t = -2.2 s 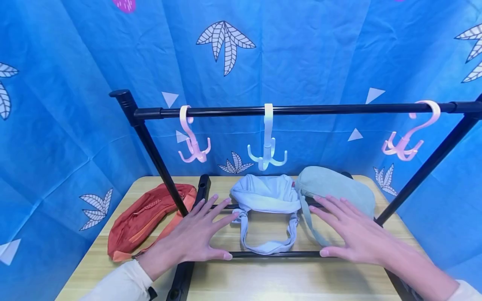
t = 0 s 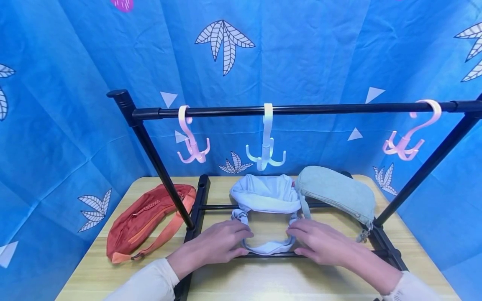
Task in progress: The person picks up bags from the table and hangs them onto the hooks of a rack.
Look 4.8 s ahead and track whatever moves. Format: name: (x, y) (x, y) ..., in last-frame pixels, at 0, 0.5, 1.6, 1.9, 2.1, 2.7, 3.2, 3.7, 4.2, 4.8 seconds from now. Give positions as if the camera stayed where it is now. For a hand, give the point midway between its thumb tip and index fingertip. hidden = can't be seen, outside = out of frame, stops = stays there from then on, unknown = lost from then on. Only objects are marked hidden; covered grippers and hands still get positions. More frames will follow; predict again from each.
left hand: (248, 245) (250, 247) (253, 255) (254, 254) (254, 253) (254, 247) (255, 246) (254, 241) (253, 236) (255, 226)
right hand: (288, 242) (284, 247) (281, 248) (282, 248) (282, 249) (284, 243) (284, 239) (284, 236) (283, 231) (284, 227)

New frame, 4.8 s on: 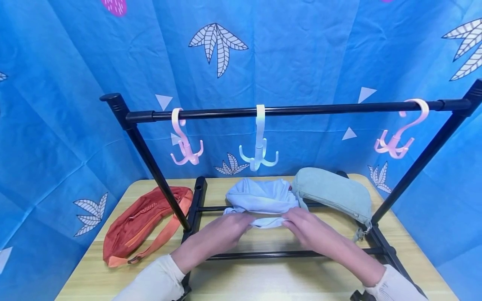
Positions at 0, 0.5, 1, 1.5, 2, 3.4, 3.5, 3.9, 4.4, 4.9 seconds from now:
left hand: (252, 226) (249, 221) (248, 217) (248, 215) (249, 212) (245, 202) (245, 201) (246, 197) (246, 190) (244, 184)
right hand: (280, 226) (278, 222) (277, 217) (279, 216) (279, 214) (284, 204) (284, 203) (286, 199) (288, 192) (289, 187)

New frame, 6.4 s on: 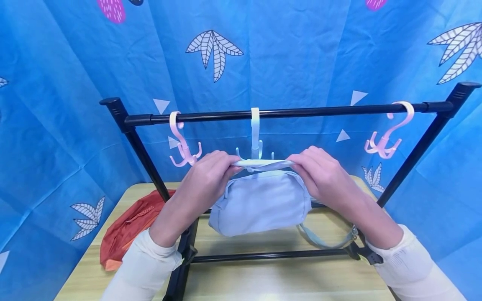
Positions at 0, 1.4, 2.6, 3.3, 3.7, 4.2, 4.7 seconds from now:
light blue belt bag: (261, 203) (258, 195) (257, 204) (258, 209) (259, 213) stops
left hand: (238, 167) (237, 157) (238, 166) (239, 172) (243, 173) stops
right hand: (287, 165) (281, 144) (278, 156) (278, 165) (279, 171) (280, 177) (277, 182)

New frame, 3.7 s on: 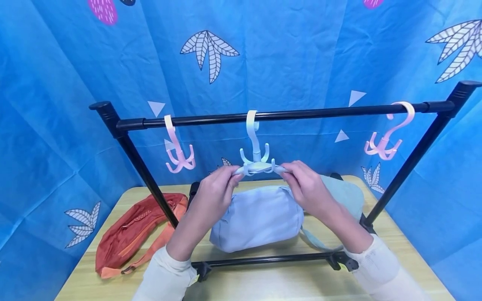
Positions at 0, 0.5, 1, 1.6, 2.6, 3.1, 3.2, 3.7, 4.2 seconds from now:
left hand: (240, 177) (242, 179) (242, 179) (240, 177) (233, 185) (232, 190) (232, 191) (235, 198) (254, 207)
right hand: (277, 174) (278, 180) (276, 185) (277, 187) (286, 189) (288, 192) (289, 192) (294, 195) (301, 201)

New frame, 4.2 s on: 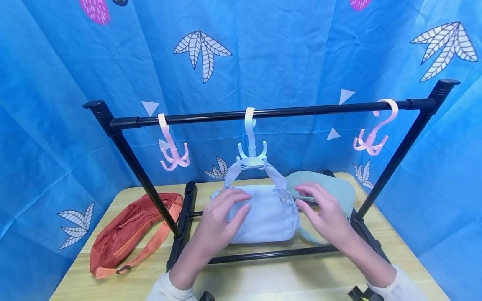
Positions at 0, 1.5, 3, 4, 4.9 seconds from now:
left hand: (248, 203) (299, 229) (310, 235) (309, 238) (315, 233)
right hand: (294, 196) (309, 226) (320, 242) (319, 243) (325, 238)

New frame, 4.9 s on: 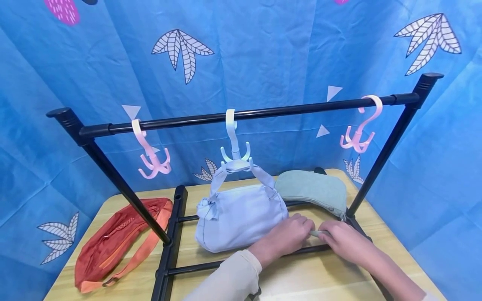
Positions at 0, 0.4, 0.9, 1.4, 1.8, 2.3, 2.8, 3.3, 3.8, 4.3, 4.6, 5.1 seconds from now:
sage green belt bag: (312, 189) (311, 189) (312, 189) (312, 189) (310, 189) (320, 193) (322, 192) (324, 195) (327, 197) (335, 220) (336, 224) (340, 213)
left hand: (307, 233) (311, 228) (315, 219) (319, 207) (319, 198) (321, 189) (321, 180) (320, 167) (319, 156) (322, 147) (325, 145) (332, 138)
right hand: (316, 238) (319, 232) (324, 226) (333, 215) (338, 213) (346, 204) (349, 193) (349, 182) (348, 175) (350, 165) (355, 161) (368, 150)

